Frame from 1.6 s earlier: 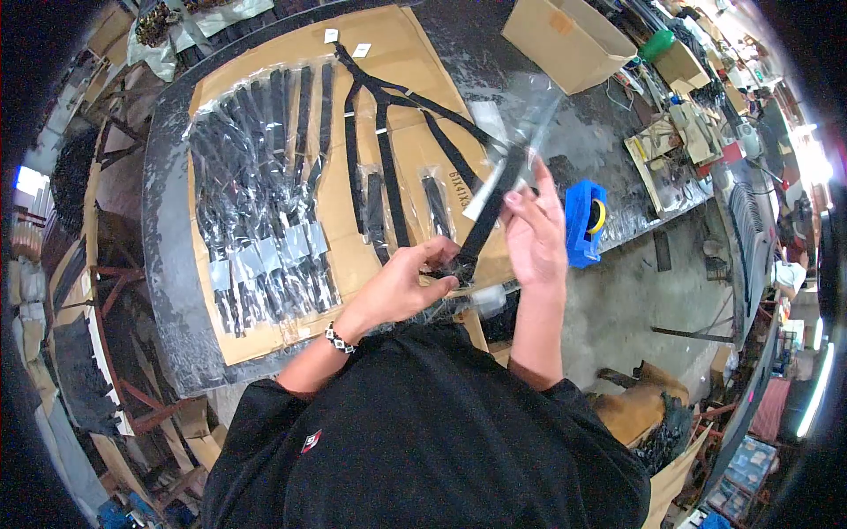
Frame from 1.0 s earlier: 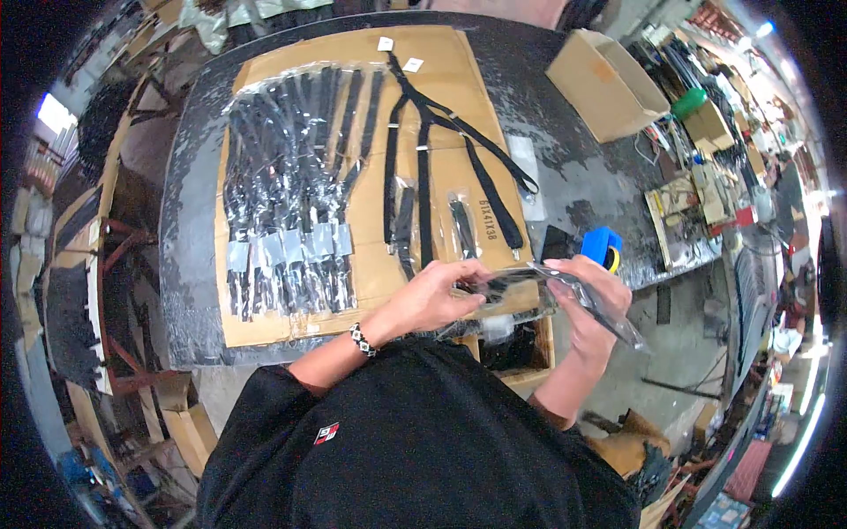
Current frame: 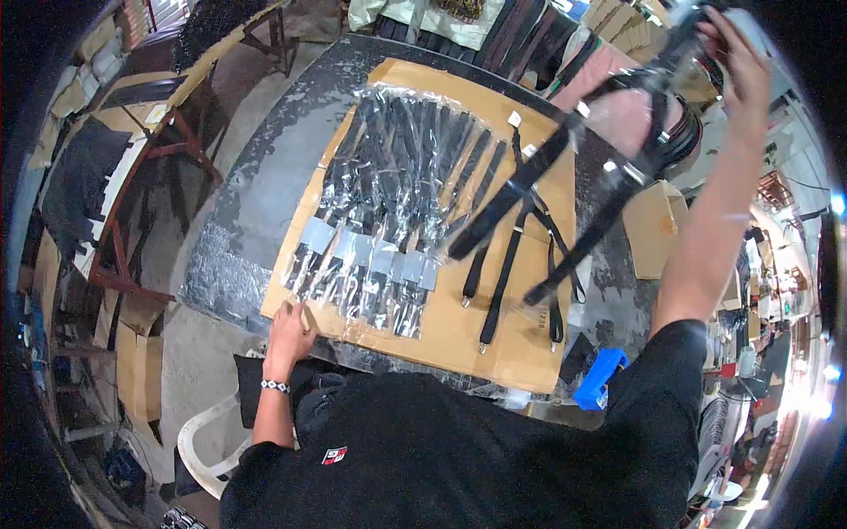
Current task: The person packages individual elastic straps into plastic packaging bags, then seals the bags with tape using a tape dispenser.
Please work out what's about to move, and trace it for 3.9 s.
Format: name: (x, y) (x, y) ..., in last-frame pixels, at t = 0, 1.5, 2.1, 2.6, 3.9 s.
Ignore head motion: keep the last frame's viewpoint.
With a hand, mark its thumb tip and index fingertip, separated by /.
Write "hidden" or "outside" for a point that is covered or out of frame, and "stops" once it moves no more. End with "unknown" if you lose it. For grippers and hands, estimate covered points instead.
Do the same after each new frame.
black suspenders in clear plastic packaging: (642, 82) (399, 232) hidden hidden hidden
black Y-shaped elastic suspenders: (527, 218) (527, 218) (527, 218) (522, 228) (503, 234)
left hand: (312, 331)/(303, 305) (308, 290)/(301, 269) (349, 295)/(347, 283) (490, 348)/(472, 337) (458, 340)/(444, 339)
right hand: (710, 13)/(711, 16) (403, 297)/(398, 287) (528, 335)/(534, 328) (548, 334)/(557, 332) (560, 357)/(556, 358)

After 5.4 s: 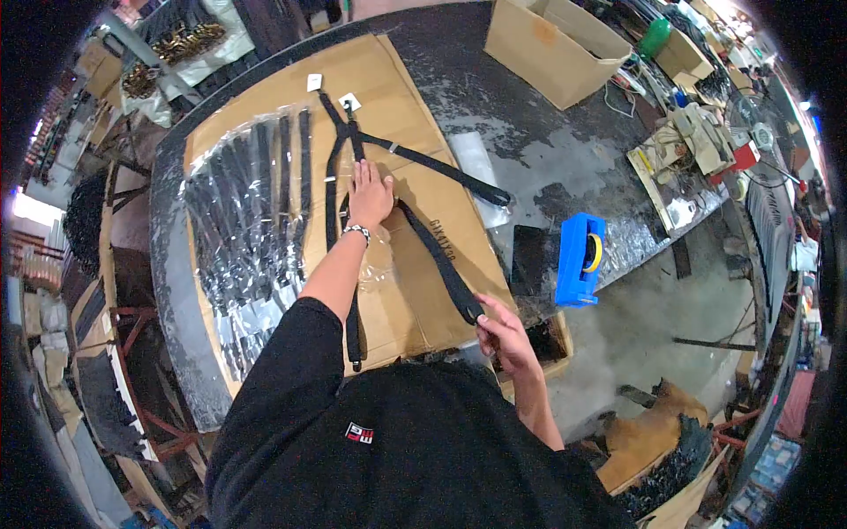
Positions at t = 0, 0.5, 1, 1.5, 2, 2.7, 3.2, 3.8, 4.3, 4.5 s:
black Y-shaped elastic suspenders: (397, 202) (399, 219) (407, 224) (409, 223) (385, 195) (361, 180) stops
right hand: (481, 317)/(476, 299) (502, 360)/(510, 371) (548, 409)/(551, 416) (558, 409)/(560, 417) (489, 322)/(488, 330) (476, 305)/(489, 306) (482, 296)/(496, 300) (486, 346)/(500, 347) (487, 337)/(498, 342) (488, 334)/(491, 343)

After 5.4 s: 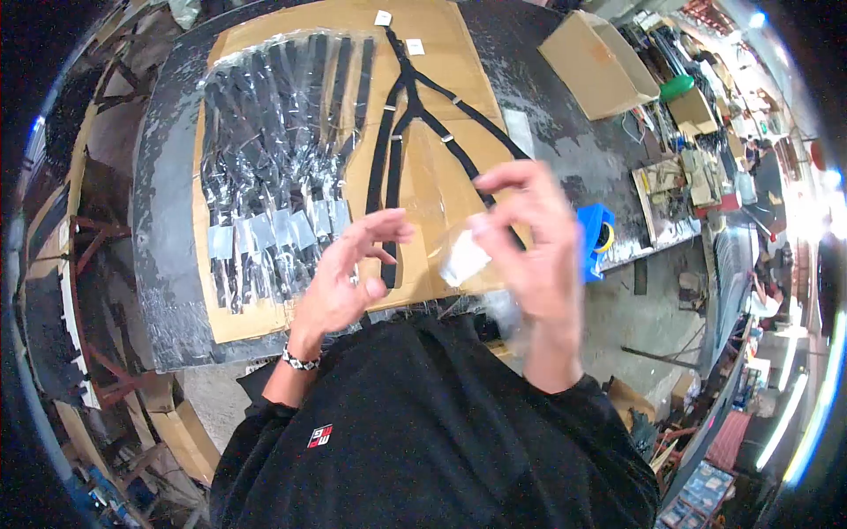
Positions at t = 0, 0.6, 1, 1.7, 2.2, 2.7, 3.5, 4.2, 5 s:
long clear plastic sleeve bag: (463, 258) (415, 293) (392, 309) (273, 315) (195, 344) (159, 367) (277, 300) (419, 286) (398, 289)
left hand: (400, 262)/(401, 215) (391, 273)/(392, 275) (341, 256)/(350, 260) (120, 304)/(126, 302) (80, 392)/(77, 385) unknown
right hand: (473, 223)/(497, 230) (411, 256)/(405, 266) (387, 287)/(390, 293) (458, 283)/(453, 276) (381, 260)/(383, 259) (344, 290)/(343, 284) (394, 276)/(393, 275) (440, 258)/(436, 245) (410, 277)/(409, 271)

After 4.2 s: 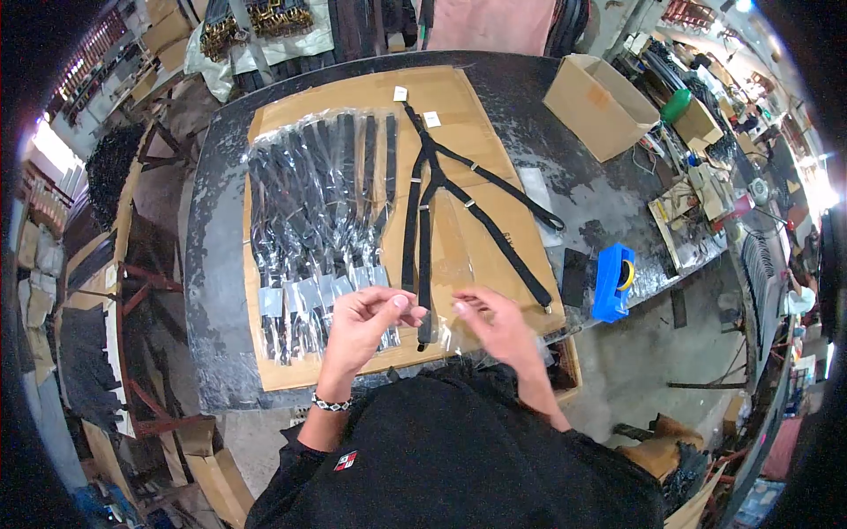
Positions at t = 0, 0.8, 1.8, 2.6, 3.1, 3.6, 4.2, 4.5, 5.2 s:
long clear plastic sleeve bag: (443, 331) (427, 335) (398, 360) (402, 349) (406, 346) stops
left hand: (402, 299)/(412, 298) (415, 323)/(418, 332) (388, 347)/(390, 349) (401, 339)/(401, 342) (403, 336)/(403, 340) stops
right hand: (461, 307)/(458, 297) (436, 324)/(436, 319) (429, 304)/(438, 310) (439, 268)/(436, 280) (434, 281)/(431, 289) (436, 306)/(434, 306) (429, 322)/(427, 321) (432, 307)/(428, 297) (415, 309)/(416, 294)

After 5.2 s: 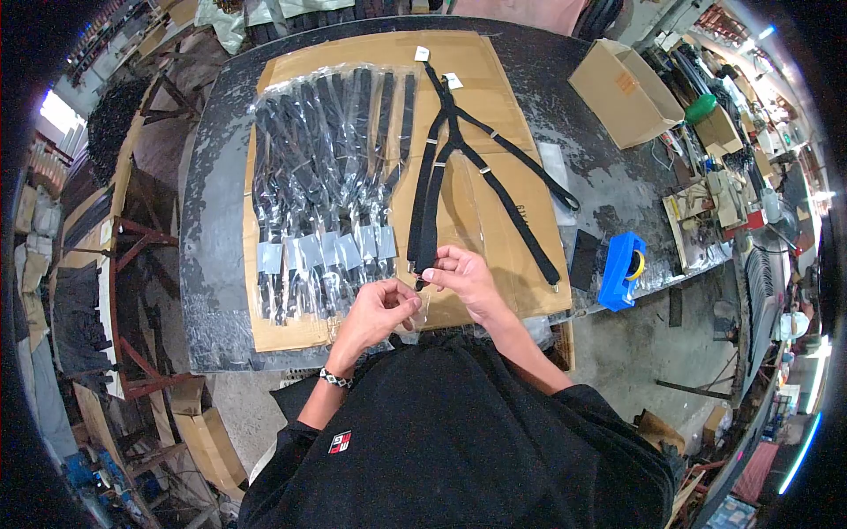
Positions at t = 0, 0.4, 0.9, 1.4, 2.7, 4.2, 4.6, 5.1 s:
black Y-shaped elastic suspenders: (455, 149) (455, 150) (458, 149) (457, 148) (426, 188) (449, 155) outside hidden
long clear plastic sleeve bag: (417, 311) (415, 311) (420, 305) (421, 304) (417, 286) (413, 305) (462, 179) (466, 103)
left hand: (417, 301)/(415, 303) (415, 296)/(416, 298) (420, 292)/(420, 294) (417, 294)/(415, 298) (422, 261)/(421, 269) (417, 280)/(415, 286) (484, 94)/(493, 97) outside
right hand: (426, 275)/(428, 259) (427, 274)/(428, 261) (428, 279)/(430, 271) (425, 258)/(426, 257) (432, 217)/(423, 230) (437, 136)/(423, 112) unknown

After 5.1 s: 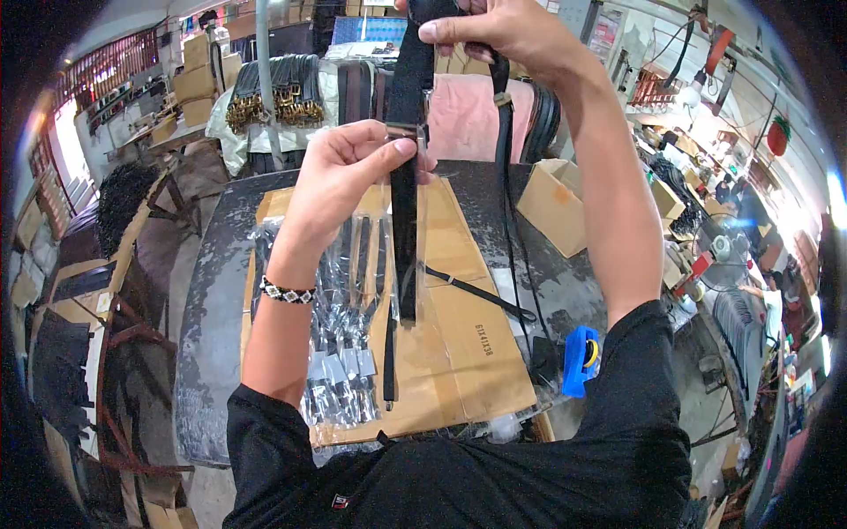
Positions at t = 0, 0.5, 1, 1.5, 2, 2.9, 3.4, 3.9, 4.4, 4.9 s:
black Y-shaped elastic suspenders: (417, 66) (407, 75) (413, 69) (426, 76) (436, 91) (418, 159) (416, 177) (420, 181) (415, 187) (426, 165)
long clear plastic sleeve bag: (406, 251) (389, 253) (385, 280) (388, 286) (390, 294) (403, 286) (398, 296) (394, 290) (393, 296) (395, 284)
left hand: (410, 143)/(417, 152) (414, 154)/(420, 163) (418, 166)/(382, 188) (424, 191)/(419, 192) (416, 193)/(413, 195) (425, 190)/(424, 193) (427, 208)/(418, 208) (417, 204)/(415, 198) (418, 209)/(411, 209) (412, 277)/(419, 245)
right hand: (426, 35)/(416, 14) (413, 43)/(399, 26) (422, 46)/(412, 34) (425, 45)/(421, 28) (436, 92)/(437, 64) (414, 175)/(408, 163) (409, 165)/(413, 168) (413, 161)/(420, 173) (414, 183)/(415, 179) (441, 135)/(443, 130)

